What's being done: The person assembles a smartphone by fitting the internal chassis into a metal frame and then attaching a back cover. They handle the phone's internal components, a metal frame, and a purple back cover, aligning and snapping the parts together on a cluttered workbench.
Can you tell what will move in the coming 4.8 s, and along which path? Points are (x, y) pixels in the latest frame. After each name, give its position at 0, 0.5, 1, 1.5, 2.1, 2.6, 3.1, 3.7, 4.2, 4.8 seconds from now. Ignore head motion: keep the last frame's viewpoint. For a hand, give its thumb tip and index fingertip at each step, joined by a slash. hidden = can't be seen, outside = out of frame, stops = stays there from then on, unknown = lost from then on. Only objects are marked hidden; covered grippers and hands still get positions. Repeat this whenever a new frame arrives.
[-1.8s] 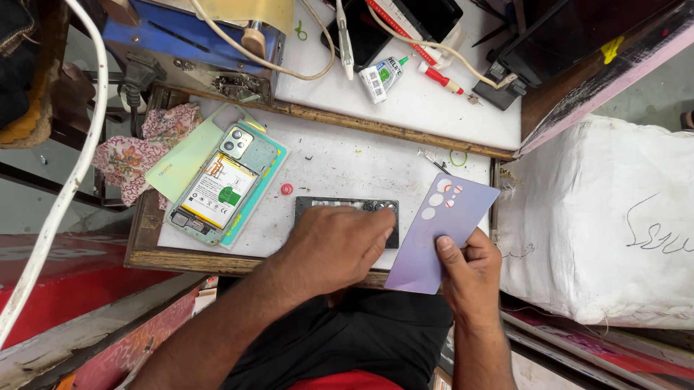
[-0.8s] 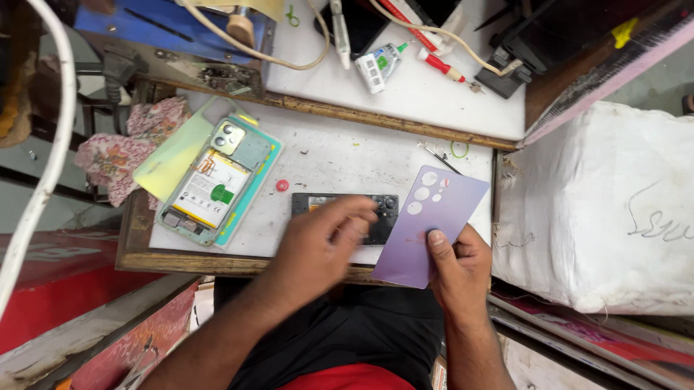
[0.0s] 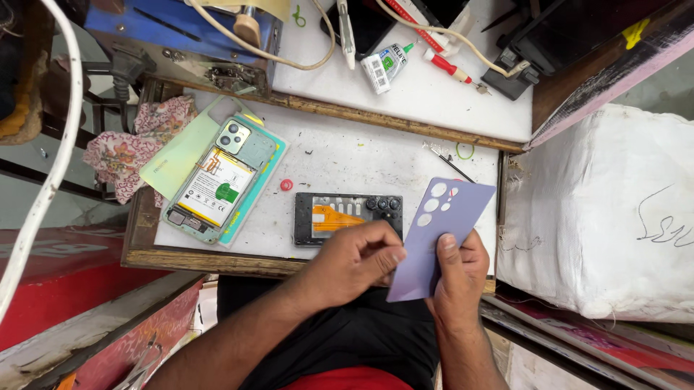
purple phone back cover: (439, 239) (428, 240) (441, 232) (464, 223) (418, 232) (485, 213) (416, 224) (382, 196) (401, 227) (390, 235)
left hand: (403, 253)/(400, 259) (400, 250)/(390, 261) (401, 279)/(396, 285) (397, 318)/(393, 318) (369, 224)/(366, 224) (400, 295)/(392, 288) (370, 273)/(376, 283) (374, 263)/(371, 197) (396, 289)/(378, 218) (379, 267)/(367, 214)
right hand: (448, 236)/(437, 227) (441, 240)/(430, 230) (447, 230)/(436, 219) (476, 223)/(461, 202) (410, 250)/(412, 236) (478, 238)/(470, 222) (426, 244)/(403, 237) (415, 257)/(403, 233) (430, 236)/(427, 238) (425, 233)/(417, 242)

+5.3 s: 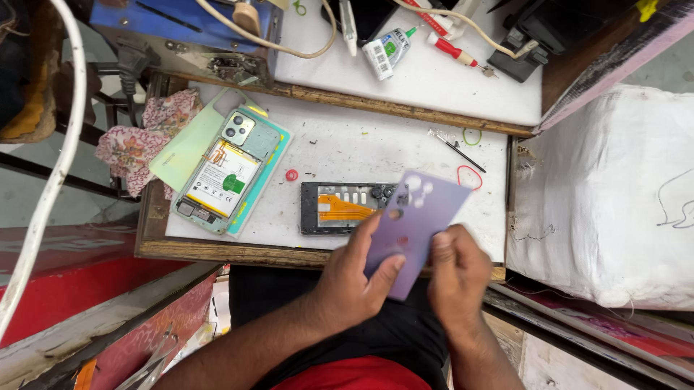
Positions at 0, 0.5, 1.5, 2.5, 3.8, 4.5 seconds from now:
purple phone back cover: (412, 232) (356, 177) (372, 282) (288, 244) (329, 218) (380, 243)
left hand: (399, 260)/(384, 210) (352, 211)/(333, 162) (351, 304)/(366, 285) (278, 255)/(292, 175) (282, 220)/(360, 201) (374, 295)/(378, 229)
right hand: (439, 232)/(431, 250) (366, 282)/(375, 294) (440, 279)/(428, 275) (375, 304)/(358, 288) (379, 271)/(380, 266) (389, 249)/(397, 239)

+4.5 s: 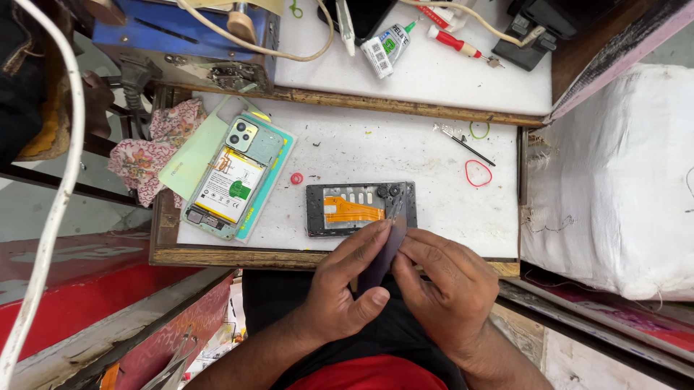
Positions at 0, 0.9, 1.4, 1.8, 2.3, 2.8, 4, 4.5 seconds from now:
purple phone back cover: (387, 243) (371, 246) (385, 245) (400, 245) (386, 235) (388, 239) (383, 238) (374, 251)
left hand: (383, 296)/(385, 229) (341, 263)/(387, 229) (393, 288)/(388, 230) (387, 290)/(396, 233) (371, 273)/(385, 221) (398, 288)/(388, 229) (396, 289)/(387, 233) (359, 272)/(386, 232)
right hand: (397, 248)/(404, 238) (390, 309)/(394, 289) (401, 253)/(409, 250) (401, 258)/(412, 258) (398, 269)/(402, 261) (405, 257)/(412, 251) (401, 251)/(408, 245) (404, 265)/(408, 264)

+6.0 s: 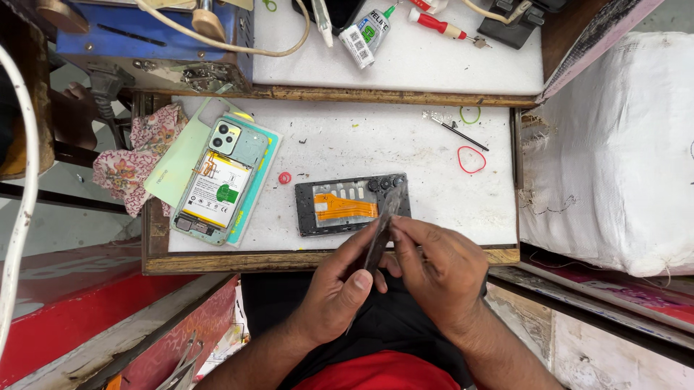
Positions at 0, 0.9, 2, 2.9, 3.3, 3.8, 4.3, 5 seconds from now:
purple phone back cover: (376, 244) (333, 233) (369, 243) (383, 258) stops
left hand: (365, 277)/(381, 221) (284, 237)/(361, 208) (322, 248)/(394, 229) (340, 263)/(406, 267) (344, 260)/(405, 264) (344, 258)/(405, 258) (349, 262)/(407, 261) (346, 256)/(406, 262)
right hand: (396, 229)/(400, 219) (397, 296)/(401, 289) (398, 262)/(394, 259) (409, 258)/(403, 251) (405, 256)/(396, 251) (407, 255)/(399, 247) (413, 255)/(402, 248) (406, 267)/(400, 242)

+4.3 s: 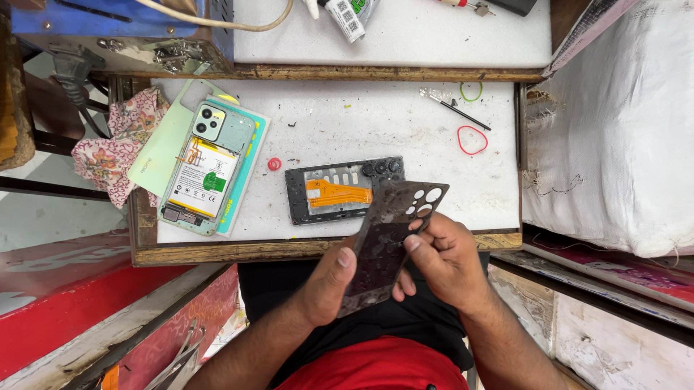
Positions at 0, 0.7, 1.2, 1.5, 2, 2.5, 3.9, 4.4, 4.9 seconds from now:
purple phone back cover: (387, 246) (384, 242) (389, 242) (400, 248) (415, 242) (420, 252) (409, 242) (413, 239) (425, 244)
left hand: (343, 250)/(406, 246) (340, 244)/(404, 248) (347, 240)/(412, 242) (364, 249)/(419, 238) (381, 250)/(427, 226) (383, 253)/(436, 228) (370, 237)/(422, 232) (374, 233)/(428, 233) (391, 249)/(433, 218)
right hand: (412, 241)/(401, 233) (405, 252)/(399, 227) (414, 250)/(408, 233) (404, 247)/(396, 236) (411, 242)/(400, 241) (418, 248)/(410, 249) (423, 241)/(409, 236) (426, 236)/(410, 235) (410, 239)/(406, 236)

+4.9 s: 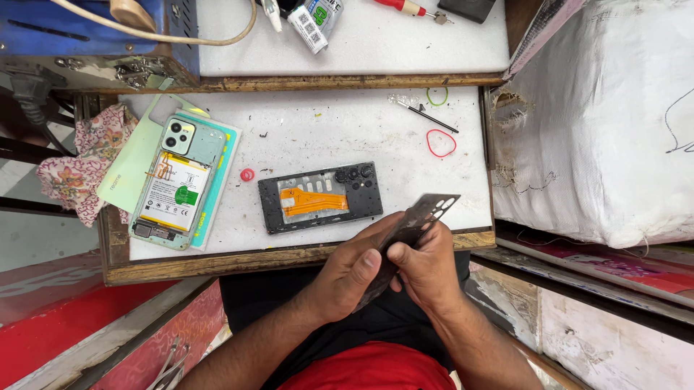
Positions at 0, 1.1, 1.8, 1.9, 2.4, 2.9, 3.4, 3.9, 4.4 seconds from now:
purple phone back cover: (402, 247) (379, 228) (382, 223) (387, 221) (385, 221) (386, 216) (385, 219) (378, 216) (384, 230)
left hand: (366, 254)/(409, 221) (338, 232)/(389, 222) (337, 226)/(391, 228) (344, 233)/(395, 219) (337, 227)/(391, 226) (340, 221)/(395, 222) (337, 223)/(392, 226) (332, 217)/(387, 215) (342, 249)/(386, 204)
right hand: (388, 243)/(385, 240) (378, 265)/(378, 220) (378, 270)/(379, 225) (375, 265)/(384, 223) (370, 267)/(382, 215) (370, 266)/(383, 204) (370, 267)/(383, 206) (361, 265)/(381, 200) (360, 284)/(425, 174)

